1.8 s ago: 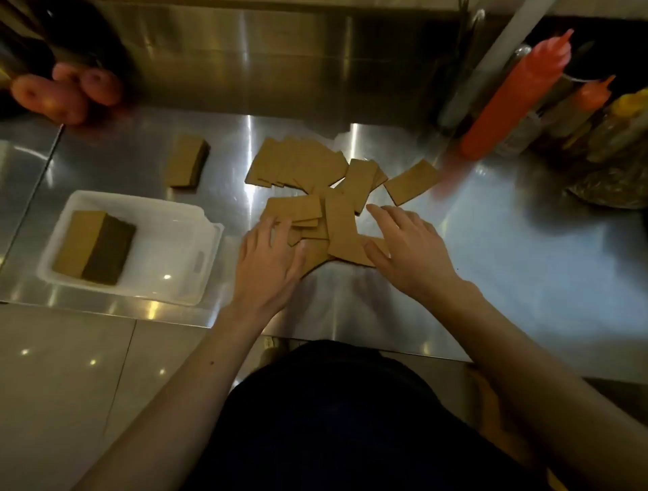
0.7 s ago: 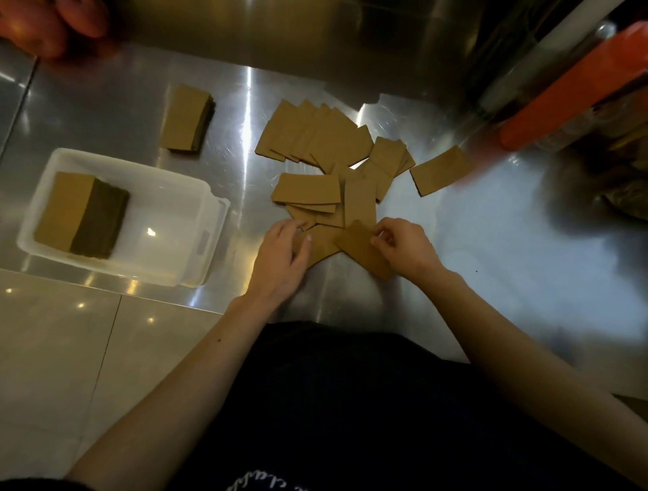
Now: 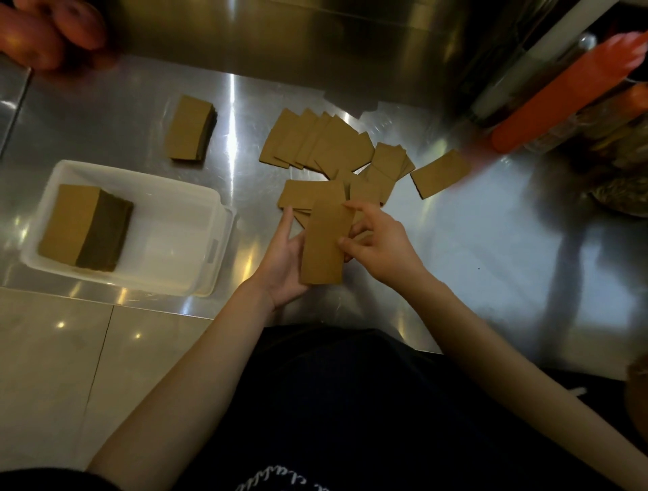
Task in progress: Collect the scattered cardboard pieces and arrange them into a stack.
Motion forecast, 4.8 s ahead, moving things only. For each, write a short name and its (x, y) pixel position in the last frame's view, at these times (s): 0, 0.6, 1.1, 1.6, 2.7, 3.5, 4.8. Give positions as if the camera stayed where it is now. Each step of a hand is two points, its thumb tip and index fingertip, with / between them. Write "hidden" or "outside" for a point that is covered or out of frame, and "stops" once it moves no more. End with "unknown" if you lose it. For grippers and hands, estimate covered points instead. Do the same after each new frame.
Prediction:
brown cardboard sleeve: (326, 243) (297, 245) (281, 239) (276, 243) (262, 254) (261, 249) (280, 257)
brown cardboard sleeve: (364, 192) (364, 192) (365, 218) (371, 217) (335, 190) (339, 191) (325, 224)
brown cardboard sleeve: (309, 193) (309, 193) (309, 193) (309, 193) (323, 204) (319, 204) (294, 226)
left hand: (290, 207)/(335, 224) (282, 207)/(327, 231) (270, 206)/(300, 209) (259, 209)/(289, 209) (240, 223)/(270, 216) (238, 218)/(269, 213) (286, 188)/(330, 205)
right hand: (339, 236)/(346, 203) (339, 205)/(347, 186) (356, 213)/(362, 179) (364, 211)/(367, 183) (315, 196)/(294, 177) (318, 194)/(304, 163) (313, 208)/(314, 175)

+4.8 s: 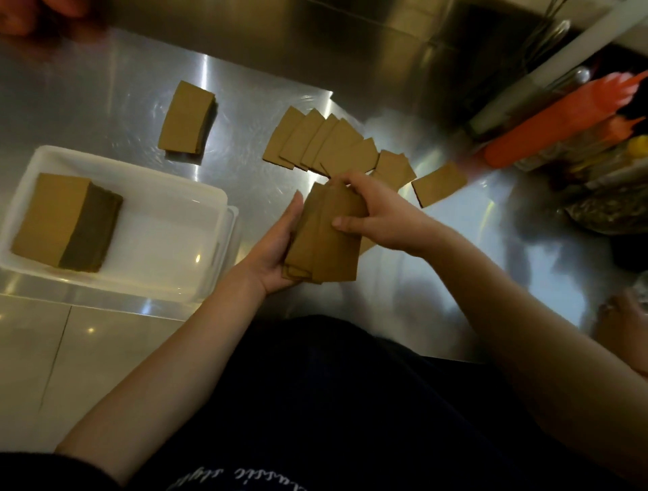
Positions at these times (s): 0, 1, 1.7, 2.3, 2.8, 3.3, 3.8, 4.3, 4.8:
brown cardboard sleeve: (339, 233) (285, 266) (280, 266) (272, 268) (274, 269) (268, 268) (269, 267) (272, 267) (281, 294)
brown cardboard sleeve: (325, 258) (325, 258) (325, 258) (314, 270) (310, 262) (315, 254) (320, 245) (325, 237) (306, 269)
brown cardboard sleeve: hidden (349, 240) (361, 259) (329, 259) (341, 260) (346, 234) (344, 236) (367, 238) (346, 254)
brown cardboard sleeve: hidden (335, 223) (335, 223) (335, 223) (335, 223) (334, 219) (334, 215) (349, 210) (320, 235)
left hand: (304, 196)/(344, 214) (276, 209)/(296, 227) (273, 218)/(292, 218) (261, 218)/(284, 219) (267, 219)/(285, 219) (259, 221)/(279, 218) (261, 220)/(281, 218) (269, 223)/(286, 222) (290, 230)/(313, 237)
right hand: (331, 217)/(330, 183) (350, 239)/(382, 217) (367, 260)/(384, 255) (331, 264)/(360, 260) (344, 262)/(359, 251) (351, 237)/(372, 224) (351, 235)/(372, 222) (373, 238)/(383, 225) (355, 252)/(355, 233)

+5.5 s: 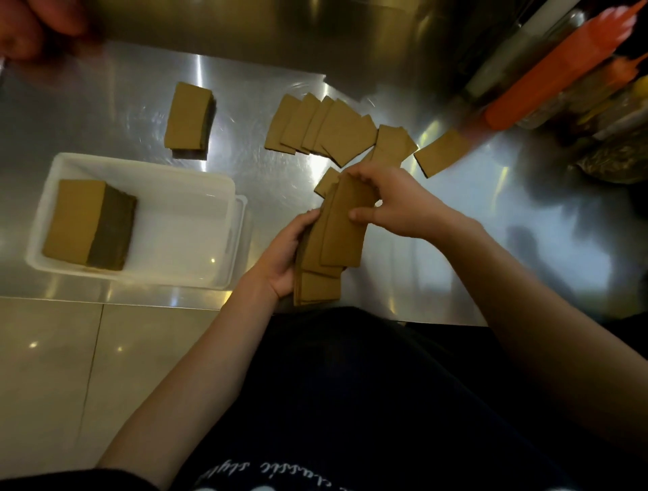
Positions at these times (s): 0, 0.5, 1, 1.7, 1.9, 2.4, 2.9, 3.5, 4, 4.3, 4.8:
brown cardboard sleeve: (319, 286) (333, 292) hidden hidden hidden hidden hidden hidden hidden hidden hidden
brown cardboard sleeve: (347, 223) (331, 237) (315, 244) (317, 238) (305, 240) (295, 240) (296, 235) stops
brown cardboard sleeve: (362, 228) (362, 228) (362, 228) (362, 228) (362, 228) (350, 212) (352, 203) (356, 170) (339, 184) (331, 188) (348, 194)
brown cardboard sleeve: (328, 183) (328, 183) (328, 183) (328, 183) (328, 183) (328, 183) (328, 183) (328, 183) (335, 196) (332, 200) (327, 200)
left hand: (319, 210)/(347, 221) (322, 201)/(356, 215) (288, 195)/(304, 212) (296, 194)/(309, 206) (284, 199)/(302, 207) (285, 198)/(298, 205) (289, 194)/(299, 197) (288, 195)/(298, 196) (290, 191)/(301, 192) (286, 189)/(299, 190) (291, 191)/(302, 191)
right hand: (346, 211)/(344, 169) (333, 228)/(330, 197) (346, 218)/(355, 199) (333, 263)/(341, 249) (355, 225)/(358, 215) (342, 219)/(348, 181) (354, 196)/(353, 189) (352, 163)/(354, 163) (348, 190)/(323, 167) (347, 196)/(318, 166) (357, 199)/(344, 177)

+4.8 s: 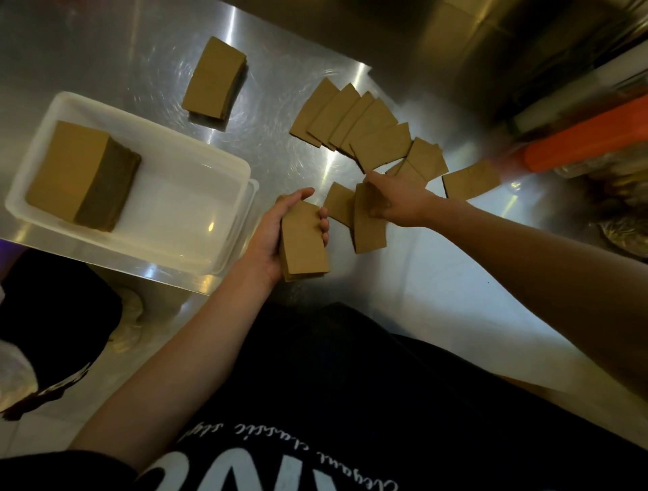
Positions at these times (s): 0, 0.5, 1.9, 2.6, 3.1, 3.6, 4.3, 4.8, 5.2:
brown cardboard sleeve: (305, 238) (303, 241) (292, 242) (285, 243) (284, 247) (292, 249) (325, 285) hidden hidden
brown cardboard sleeve: (370, 218) (392, 233) (359, 240) (371, 232) (379, 243) (384, 235) (355, 234) (363, 247) (398, 244)
brown cardboard sleeve: (342, 206) (348, 208) (334, 239) (339, 244) (359, 252) (365, 235) (333, 236) hidden hidden
left hand: (308, 194)/(319, 196) (307, 196)/(318, 198) (296, 198)/(308, 199) (281, 196)/(294, 195) (280, 201)/(291, 200) (295, 205)/(303, 206) (338, 195)/(367, 217) (374, 202)/(390, 215) (388, 192)/(406, 210)
right hand: (373, 212)/(365, 185) (370, 213)/(361, 191) (354, 234)/(343, 218) (322, 244)/(323, 231) (364, 242)/(325, 226) (376, 221)/(371, 208) (351, 219)/(364, 178) (415, 215)/(424, 198) (473, 183)/(492, 175)

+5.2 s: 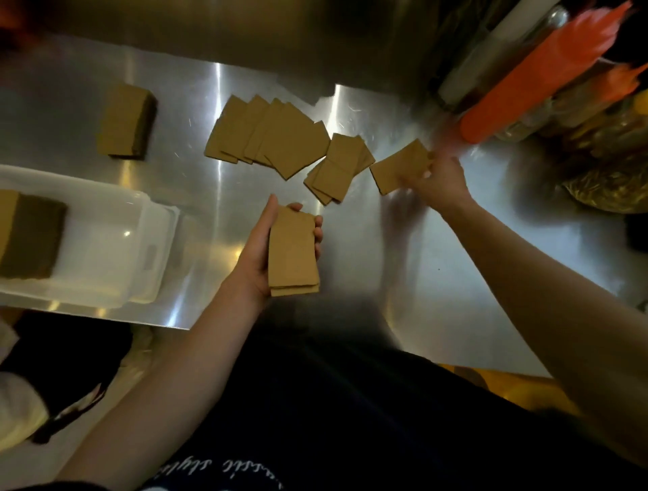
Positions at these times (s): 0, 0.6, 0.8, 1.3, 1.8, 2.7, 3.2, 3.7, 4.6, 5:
brown cardboard sleeve: (293, 248) (313, 273) (307, 272) (272, 280) (251, 281) (269, 279) (271, 279) (269, 280) (272, 276) hidden
brown cardboard sleeve: (401, 167) (393, 196) (384, 204) (360, 187) (343, 176) (363, 211) (361, 227) (360, 248) (347, 251) hidden
brown cardboard sleeve: (339, 167) (339, 167) (339, 167) (339, 167) (331, 171) (395, 185) (410, 205) (363, 223) (351, 225) (287, 267)
left hand: (282, 197)/(307, 211) (296, 223)/(321, 233) (293, 222)/(318, 232) (259, 230)/(284, 240) (231, 233)/(256, 239) (256, 232)/(277, 238) (259, 231)/(279, 239) (258, 233)/(278, 240) (252, 228)/(282, 238) (261, 230)/(308, 248)
right hand: (393, 168)/(419, 155) (411, 184)/(413, 171) (419, 185)/(407, 179) (369, 174)/(375, 147) (335, 164)/(341, 131) (398, 185)/(379, 180) (420, 190)/(407, 173) (367, 232)/(392, 197) (364, 222)/(358, 199) (291, 248)/(276, 215)

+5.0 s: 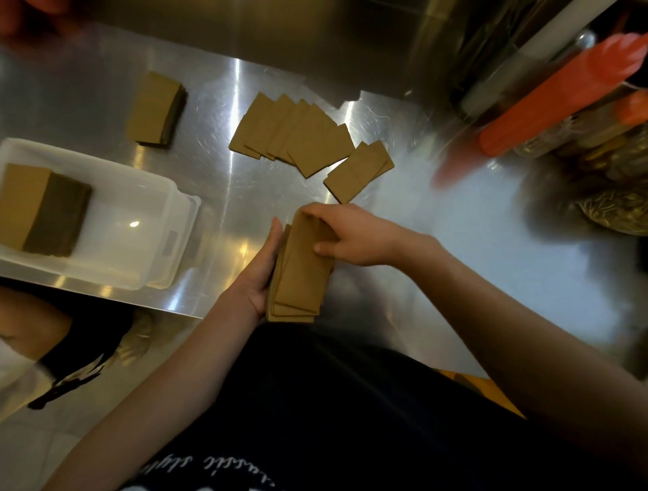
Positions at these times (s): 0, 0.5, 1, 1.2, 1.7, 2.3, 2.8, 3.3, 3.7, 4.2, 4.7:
brown cardboard sleeve: (306, 260) (288, 257) (289, 253) (289, 252) (293, 259) (289, 261) (287, 262) (291, 263) (284, 255) hidden hidden
brown cardboard sleeve: (361, 170) (355, 170) (351, 180) (357, 182) (366, 208) (366, 208) (363, 217) (343, 218) (332, 227) (263, 252) (236, 254)
brown cardboard sleeve: (354, 175) (353, 175) (361, 175) (366, 175) (354, 192) (356, 182) (359, 204) (362, 211) (350, 202) (293, 236) (276, 247)
left hand: (283, 223)/(325, 245) (284, 219)/(309, 225) (289, 217)/(308, 222) (290, 216)/(307, 220) (297, 227)/(311, 228) (291, 229)/(305, 228) (291, 231)/(305, 230) (294, 231)/(307, 229) (274, 219)/(297, 222) (269, 209)/(306, 224) (265, 203)/(288, 207)
right hand: (311, 243)/(298, 210) (365, 153)/(381, 137) (365, 176)/(383, 146) (383, 176)/(376, 160) (398, 196)/(380, 173) (374, 174)/(382, 169) (389, 187)/(378, 184) (379, 203)/(379, 185) (367, 188)/(358, 173) (293, 214)/(284, 184) (272, 207)/(278, 183)

